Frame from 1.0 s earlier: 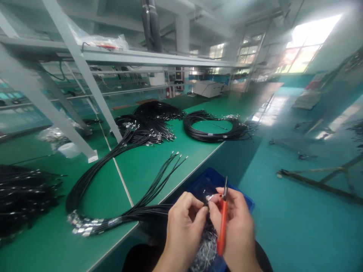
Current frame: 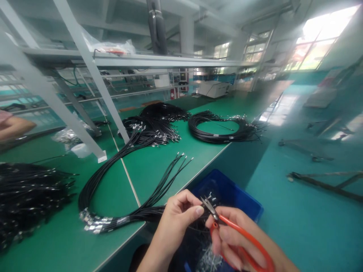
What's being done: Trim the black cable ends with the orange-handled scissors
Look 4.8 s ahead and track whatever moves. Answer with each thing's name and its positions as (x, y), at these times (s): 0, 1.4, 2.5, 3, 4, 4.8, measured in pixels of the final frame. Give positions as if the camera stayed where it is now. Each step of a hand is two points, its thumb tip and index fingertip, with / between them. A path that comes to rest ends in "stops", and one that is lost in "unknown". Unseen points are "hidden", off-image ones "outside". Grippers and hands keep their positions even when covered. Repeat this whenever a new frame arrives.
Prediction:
orange-handled scissors: (231, 228) (251, 217) (240, 217) (239, 218) (236, 215) (228, 221)
black cable: hidden (225, 200) (220, 212) (217, 207) (214, 209) (212, 205)
left hand: (206, 208)/(201, 211) (221, 203)/(226, 203) (225, 214)/(217, 219) (219, 207)/(219, 212) (211, 213)/(214, 212) (213, 211)/(212, 218)
right hand: (218, 230)/(209, 223) (232, 200)/(236, 193) (226, 205)/(228, 198) (222, 207)/(224, 199) (221, 203)/(224, 197) (217, 205)/(223, 195)

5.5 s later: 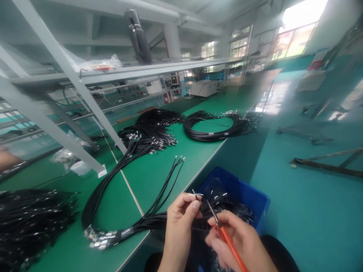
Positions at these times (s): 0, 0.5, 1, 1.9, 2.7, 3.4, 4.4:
orange-handled scissors: (225, 235) (225, 229) (234, 231) (243, 226) (244, 221) (239, 230) (232, 218)
black cable: (197, 197) (207, 201) (206, 198) (213, 203) (214, 206) (208, 204) (215, 208)
left hand: (199, 201)/(200, 201) (207, 206)/(209, 208) (207, 203)/(209, 205) (210, 206)/(212, 208) (210, 208)/(212, 214) (209, 207)/(205, 212) (213, 213)/(215, 221)
right hand: (207, 240)/(209, 228) (206, 228)/(210, 222) (215, 230)/(217, 228) (224, 226)/(227, 211) (223, 216)/(225, 199) (229, 234)/(221, 232) (218, 205)/(223, 195)

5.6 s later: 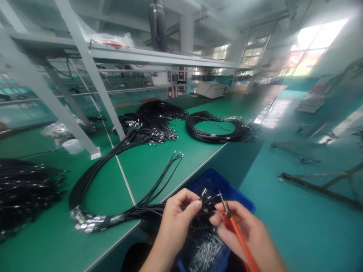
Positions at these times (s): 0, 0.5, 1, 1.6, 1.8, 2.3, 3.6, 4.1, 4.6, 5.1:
orange-handled scissors: (234, 227) (233, 230) (230, 230) (248, 223) (261, 210) (253, 216) (235, 217) (234, 217) (228, 221) (227, 217)
black cable: hidden hidden hidden (168, 176) (169, 179) (212, 191) (212, 214) (211, 217) (207, 212) (200, 207)
left hand: (202, 201)/(200, 207) (204, 206)/(203, 210) (205, 207)/(204, 211) (181, 186)/(183, 186) (170, 179)/(171, 181) (212, 193)/(217, 194) (213, 220)/(206, 226) (212, 222)/(209, 228) (208, 212)/(211, 217) (198, 208)/(200, 205)
right hand: (215, 227)/(217, 210) (222, 245)/(210, 231) (212, 235)/(210, 230) (229, 218)/(226, 212) (245, 200)/(241, 194) (231, 202)/(235, 195) (219, 205)/(225, 197) (218, 206)/(220, 198) (212, 209)/(213, 201) (213, 206)/(217, 199)

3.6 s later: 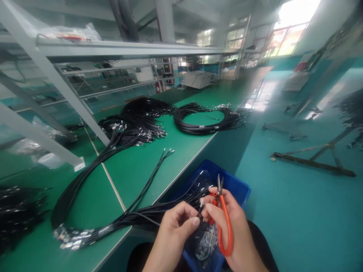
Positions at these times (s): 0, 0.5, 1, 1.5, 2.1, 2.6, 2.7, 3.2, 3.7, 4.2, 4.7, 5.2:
orange-handled scissors: (223, 210) (222, 211) (215, 217) (213, 214) (214, 215) (212, 207) (210, 208) (211, 217) (202, 218) (208, 238) (206, 231) (214, 233)
black cable: (200, 212) (199, 215) (194, 211) (186, 207) (192, 213) (191, 212) (190, 215) (189, 212) (190, 210) (180, 199) (189, 201) (190, 199)
left hand: (201, 218)/(195, 225) (200, 220)/(198, 227) (193, 212)/(197, 216) (184, 208)/(187, 205) (195, 220)/(195, 221) (192, 218)/(191, 223) (193, 222)/(193, 226) (190, 216)/(189, 223) (195, 217)/(192, 222) (182, 203)/(180, 204) (190, 206)/(190, 207) (190, 203)/(190, 204)
right hand: (206, 201)/(212, 191) (205, 202)/(208, 193) (199, 207)/(200, 198) (199, 204)/(203, 196) (198, 208)/(200, 198) (193, 199)/(199, 186) (191, 200)/(197, 187) (193, 207)/(202, 197) (194, 209)/(194, 198) (189, 249)/(198, 233) (189, 230)/(198, 223) (198, 234)/(203, 230)

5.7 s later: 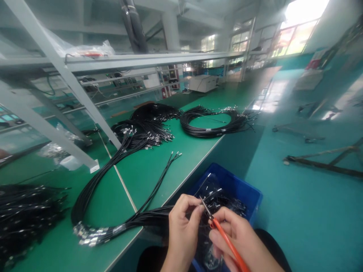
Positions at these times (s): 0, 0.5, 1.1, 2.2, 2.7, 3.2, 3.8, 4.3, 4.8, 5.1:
orange-handled scissors: (221, 231) (232, 212) (237, 232) (230, 232) (205, 209) (208, 216) (246, 213) (242, 212) (228, 218) (225, 216)
black cable: (201, 203) (211, 207) (202, 204) (204, 208) hidden hidden hidden hidden hidden hidden
black cable: hidden hidden hidden hidden (159, 184) (205, 192) (219, 213) (218, 214) (211, 214) (206, 212)
left hand: (201, 206)/(205, 209) (207, 210)/(211, 215) (200, 208)/(199, 211) (207, 213)/(208, 214) (158, 183)/(159, 187) (200, 195)/(205, 190) (220, 216)/(219, 225) (220, 218)/(221, 225) (217, 217)/(211, 217) (207, 210)/(207, 219)
right hand: (204, 231)/(213, 230) (213, 201)/(223, 193) (226, 239)/(219, 226) (214, 244)/(218, 229) (197, 203)/(199, 192) (202, 208)/(202, 204) (225, 206)/(233, 192) (222, 201)/(231, 190) (211, 210)/(217, 204) (211, 210)/(214, 204)

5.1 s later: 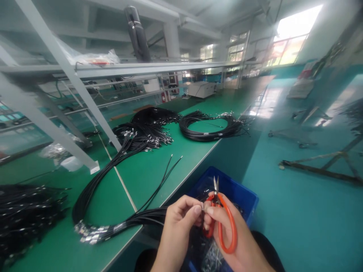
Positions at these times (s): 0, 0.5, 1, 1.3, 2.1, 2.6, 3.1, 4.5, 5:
orange-handled scissors: (220, 211) (221, 209) (219, 205) (218, 202) (209, 210) (212, 231) (215, 226) (222, 228) (218, 207)
black cable: (202, 207) (196, 201) (201, 204) (200, 204) (198, 204) (191, 198) (199, 200) (202, 196) (206, 205)
left hand: (203, 205)/(203, 213) (194, 204)/(197, 201) (203, 211)/(205, 212) (203, 210)/(203, 215) (201, 209)/(201, 213) (194, 202)/(194, 203) (200, 203)/(202, 206) (202, 201)/(203, 204) (206, 208)/(209, 214)
right hand: (208, 205)/(210, 200) (209, 201)/(211, 199) (208, 199)/(211, 199) (203, 193)/(209, 187) (207, 206)/(206, 197) (197, 241)/(203, 232) (199, 226)/(204, 221) (208, 224)/(213, 215) (206, 200)/(214, 190)

